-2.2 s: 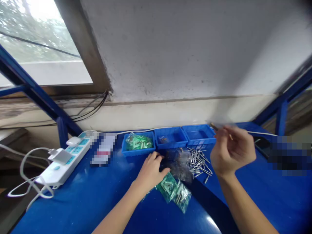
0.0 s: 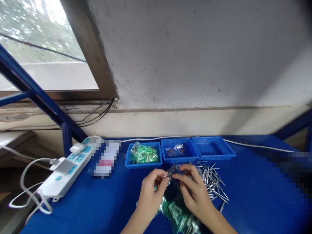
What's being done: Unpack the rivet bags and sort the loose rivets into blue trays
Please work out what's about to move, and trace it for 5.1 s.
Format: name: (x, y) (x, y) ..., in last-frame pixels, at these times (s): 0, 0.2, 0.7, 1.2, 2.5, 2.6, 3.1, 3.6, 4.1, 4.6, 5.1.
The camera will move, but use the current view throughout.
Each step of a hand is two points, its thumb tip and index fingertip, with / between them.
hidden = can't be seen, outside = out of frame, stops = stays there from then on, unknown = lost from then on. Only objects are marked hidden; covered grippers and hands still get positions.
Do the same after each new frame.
small clear rivet bag: (173, 172) (173, 179) (170, 179) (173, 173) hidden hidden hidden hidden hidden hidden hidden
small clear rivet bag: hidden hidden hidden hidden (177, 171) (180, 175) (181, 176) (216, 149) hidden hidden hidden
left hand: (168, 177)/(169, 178) (168, 184)/(172, 187) (166, 173)/(168, 180) (172, 188)/(175, 185) (169, 178)/(175, 181) (173, 176)/(177, 179) (174, 184)/(178, 188) (177, 177)/(181, 173) (172, 174)/(174, 176) (177, 174)/(180, 179) (173, 177)/(178, 174)
right hand: (183, 183)/(174, 178) (177, 180)/(175, 186) (181, 183)/(170, 177) (180, 178)/(175, 172) (182, 175)/(179, 166) (188, 175)/(184, 173) (183, 178)/(179, 181) (221, 160)/(223, 155) (185, 166)/(182, 165) (185, 171)/(182, 166) (185, 171)/(180, 178)

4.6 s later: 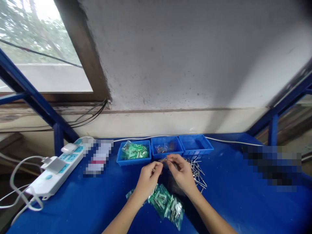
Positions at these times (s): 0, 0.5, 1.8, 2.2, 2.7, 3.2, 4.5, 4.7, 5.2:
small clear rivet bag: hidden hidden (175, 162) (171, 163) (167, 161) (165, 163) hidden hidden hidden
small clear rivet bag: hidden hidden hidden hidden hidden hidden (171, 169) (163, 174) (164, 166)
left hand: (162, 164)/(165, 169) (159, 167)/(163, 165) (170, 164)/(174, 165) (164, 166)/(170, 165) (161, 160)/(164, 163) (167, 167)/(169, 170) (162, 168)/(165, 173) (161, 169)/(161, 170) (166, 180)/(170, 179)
right hand: (168, 162)/(167, 158) (167, 160)/(164, 168) (179, 154)/(176, 156) (175, 157)/(175, 165) (175, 166)/(169, 167) (170, 165)/(165, 163) (178, 169)/(176, 173) (170, 175)/(167, 179) (169, 167)/(168, 173)

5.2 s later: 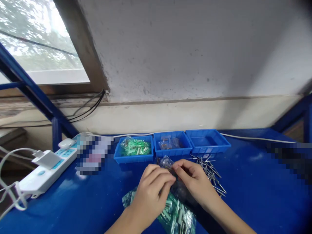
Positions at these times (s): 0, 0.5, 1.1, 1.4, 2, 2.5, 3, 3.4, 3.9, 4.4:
small clear rivet bag: (167, 164) (167, 167) (181, 139) hidden hidden hidden hidden hidden hidden hidden
small clear rivet bag: hidden hidden hidden (165, 167) (164, 169) (170, 170) (180, 140) hidden hidden hidden
small clear rivet bag: hidden hidden hidden hidden hidden hidden hidden (171, 183) (169, 176) (166, 176)
left hand: (169, 182)/(175, 181) (161, 172)/(165, 174) (160, 172)/(159, 169) (158, 170)/(161, 171) (156, 164)/(165, 177) (166, 179)/(173, 175) (179, 199)/(180, 186) (166, 182)/(169, 182) (164, 170)/(164, 187) (161, 171)/(163, 174)
right hand: (173, 165)/(173, 173) (173, 169)/(168, 176) (190, 144)/(191, 139) (171, 164)/(170, 173) (170, 181)/(161, 176) (174, 163)/(172, 170) (189, 151)/(185, 147) (182, 199)/(177, 187) (178, 176)/(169, 175) (176, 175)/(171, 176)

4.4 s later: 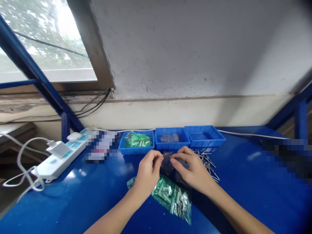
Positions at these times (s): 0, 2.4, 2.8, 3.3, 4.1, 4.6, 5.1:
green bag of rivets: (181, 203) (181, 203) (181, 203) (181, 203) (181, 203) (175, 184) (166, 170)
green bag of rivets: (165, 192) (173, 167) (162, 165) (164, 164) (141, 139) hidden hidden
left hand: (162, 157)/(164, 160) (135, 227)/(144, 221) (159, 173)/(163, 168) (160, 164)/(160, 171) (146, 152)/(144, 146) (153, 164)/(156, 159) (164, 176)/(168, 178)
right hand: (175, 160)/(171, 162) (182, 179)/(182, 184) (170, 177)/(165, 176) (179, 175)/(165, 164) (175, 189)/(167, 177) (184, 188)/(178, 189) (179, 184)/(173, 189)

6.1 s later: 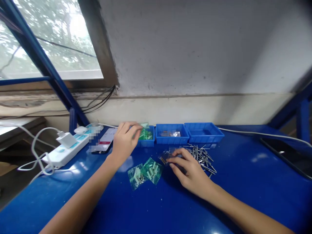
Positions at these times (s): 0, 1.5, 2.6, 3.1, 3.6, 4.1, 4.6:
green bag of rivets: (153, 170) (168, 165) (134, 131) (139, 134) hidden hidden hidden
green bag of rivets: (137, 176) (137, 176) (137, 176) (137, 176) (144, 175) (152, 171) (168, 172)
left hand: (141, 134)/(143, 133) (161, 155)/(162, 163) (130, 133)/(128, 127) (134, 138)/(135, 138) (145, 173)/(144, 170) (152, 165)/(153, 162) (160, 182)/(171, 183)
right hand: (173, 166)/(165, 163) (177, 170)/(165, 163) (172, 170)/(164, 164) (172, 173)/(165, 167) (168, 178)/(162, 171) (166, 178)/(161, 168) (171, 162)/(166, 161)

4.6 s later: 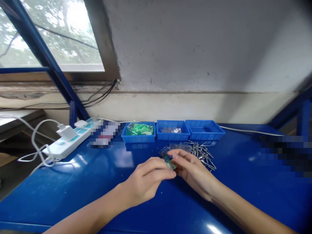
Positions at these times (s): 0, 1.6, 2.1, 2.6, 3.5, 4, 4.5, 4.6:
green bag of rivets: (171, 164) (167, 155) (150, 143) (147, 130) hidden hidden hidden hidden
small clear rivet bag: hidden hidden hidden (168, 155) (174, 154) (169, 152) (197, 122) (219, 103)
left hand: (162, 174)/(174, 175) (142, 186)/(153, 189) (149, 140)/(148, 129) (143, 132)/(146, 130) (166, 157)/(173, 163) (166, 149)/(168, 151) (174, 155)/(178, 145) (174, 156)/(175, 151)
right hand: (173, 155)/(168, 155) (176, 155)/(171, 156) (174, 170)/(166, 161) (182, 148)/(178, 145) (175, 154)/(172, 152) (175, 155)/(172, 152) (203, 123)/(203, 125) (213, 112)/(213, 112)

